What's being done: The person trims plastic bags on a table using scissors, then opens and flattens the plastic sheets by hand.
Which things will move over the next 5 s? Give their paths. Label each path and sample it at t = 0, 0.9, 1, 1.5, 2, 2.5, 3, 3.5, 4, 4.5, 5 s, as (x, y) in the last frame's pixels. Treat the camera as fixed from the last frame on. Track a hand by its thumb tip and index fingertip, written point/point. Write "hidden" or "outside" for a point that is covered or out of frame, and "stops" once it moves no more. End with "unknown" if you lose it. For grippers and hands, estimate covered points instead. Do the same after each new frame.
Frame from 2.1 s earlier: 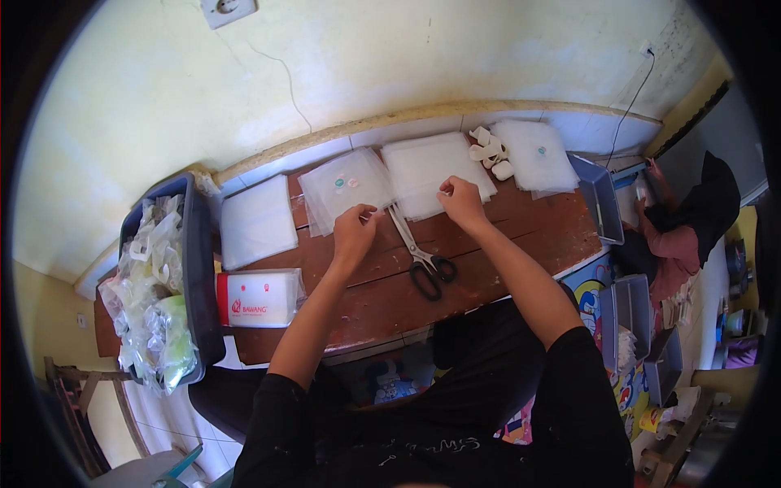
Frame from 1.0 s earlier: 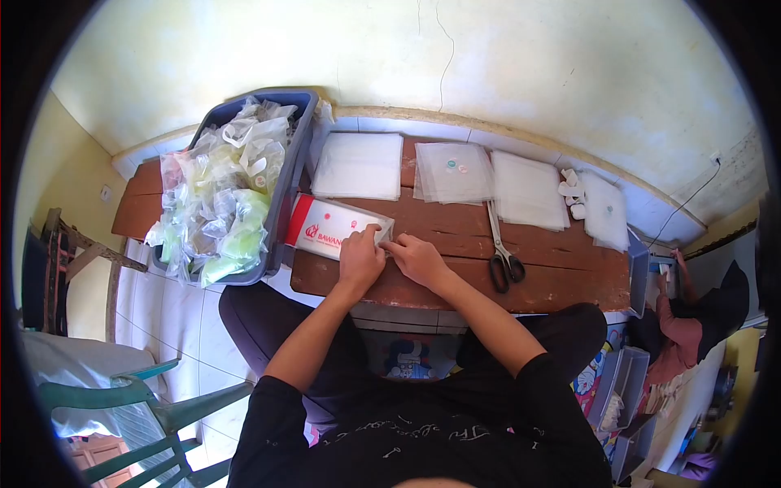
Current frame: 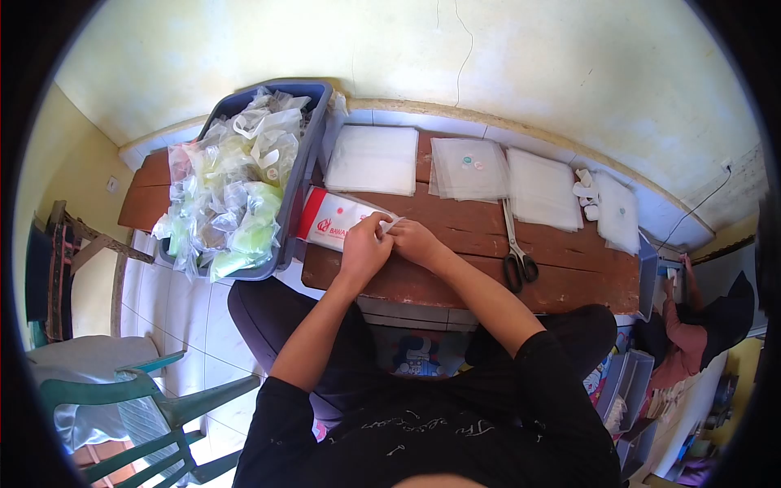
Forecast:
clear plastic bag: hidden (398, 233) (401, 233) (411, 233) (413, 237) (427, 230) (448, 205) (448, 238) (458, 245) (459, 267) (439, 241)
left hand: (384, 235)/(387, 221) (386, 240)/(390, 220) (387, 241)/(392, 219) (399, 243)/(404, 221) (397, 243)/(396, 234) (396, 242)/(394, 235) (397, 243)/(394, 231) (431, 255)/(413, 220) (448, 225)/(431, 193) (425, 216)/(428, 224) (425, 216)/(424, 222)
right hand: (389, 244)/(385, 242) (408, 243)/(403, 238) (412, 245)/(408, 239) (425, 241)/(424, 235) (429, 237)/(424, 233) (460, 211)/(455, 204) (518, 161)/(510, 164) (512, 188)/(506, 201) (513, 219)/(504, 227) (495, 250)/(489, 252) (485, 246)/(472, 235)

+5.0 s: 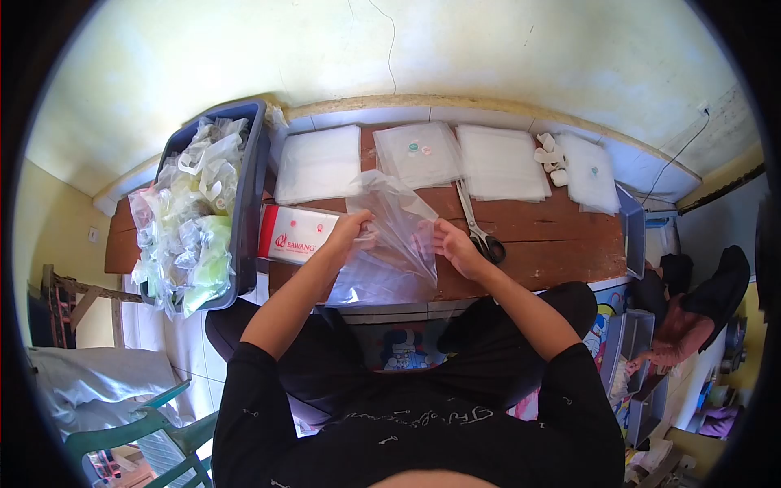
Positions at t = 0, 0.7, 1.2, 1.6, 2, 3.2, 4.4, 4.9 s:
clear plastic bag: (388, 239) (405, 245) (411, 248) (406, 243) (416, 252) (409, 234) (406, 189) (408, 224)
left hand: (372, 215)/(373, 221) (357, 211)/(357, 208) (365, 217)/(365, 209) (371, 232)/(362, 201) (366, 217)/(376, 209) (367, 205)/(367, 194) (339, 187)/(342, 187) (367, 249)/(361, 251)
right hand: (433, 237)/(420, 227) (460, 239)/(442, 238) (453, 248)/(452, 251) (459, 223)/(460, 208) (448, 241)/(444, 215) (455, 206)/(452, 190) (477, 201)/(478, 196) (450, 246)/(453, 249)

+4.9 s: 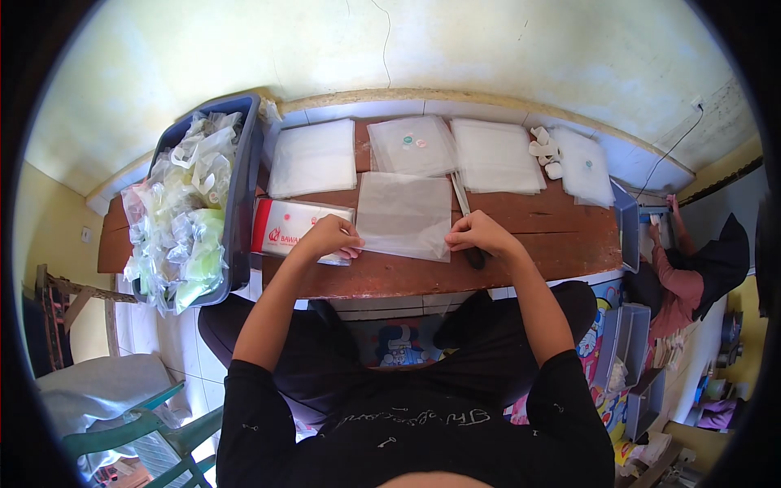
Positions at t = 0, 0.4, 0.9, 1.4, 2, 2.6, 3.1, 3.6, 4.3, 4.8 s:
clear plastic bag: (404, 216) (405, 216) (404, 213) (400, 210) (414, 232) (410, 237) (413, 232) (413, 254) (395, 234) (401, 235)
left hand: (362, 241)/(356, 244) (359, 244)/(358, 238) (360, 233)/(358, 227) (356, 228)/(356, 223) (377, 276)/(380, 272) (361, 229)/(364, 212) (346, 225)/(353, 208) (371, 211)/(379, 201) (362, 219)/(361, 222) (364, 220)/(359, 225)
right hand: (446, 238)/(449, 241) (442, 239)/(448, 227) (445, 235)/(447, 222) (452, 233)/(441, 223) (455, 235)/(456, 207) (452, 233)/(443, 209) (453, 221)/(445, 195) (452, 221)/(423, 199) (446, 219)/(449, 199) (441, 220)/(445, 197)

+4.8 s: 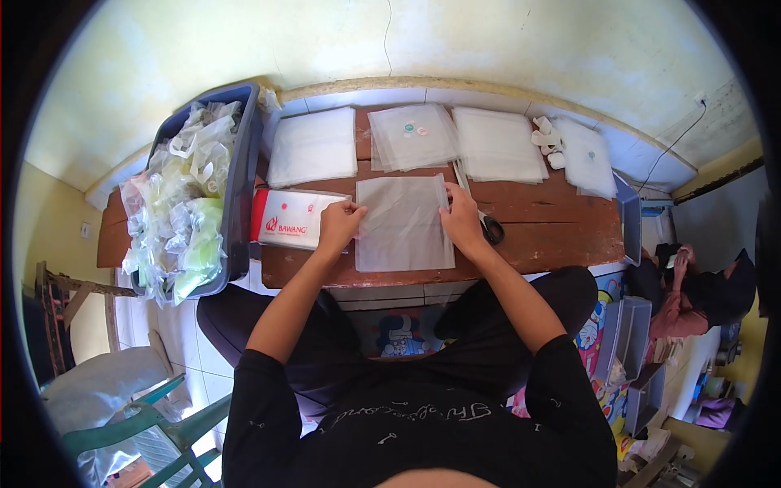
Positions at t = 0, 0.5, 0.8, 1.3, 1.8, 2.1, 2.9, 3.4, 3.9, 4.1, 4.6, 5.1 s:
left hand: (365, 208)/(360, 213) (367, 211)/(359, 222) (367, 212)/(359, 222) (367, 211)/(358, 222) (367, 211)/(359, 221) (367, 212)/(359, 221) (365, 201)/(359, 210) (365, 203)/(358, 213) (365, 204)/(358, 212) (359, 201)/(349, 204) (405, 212)/(395, 186) (400, 213)/(395, 188)
right hand: (443, 208)/(447, 185) (413, 216)/(418, 191) (410, 219)/(426, 190) stops

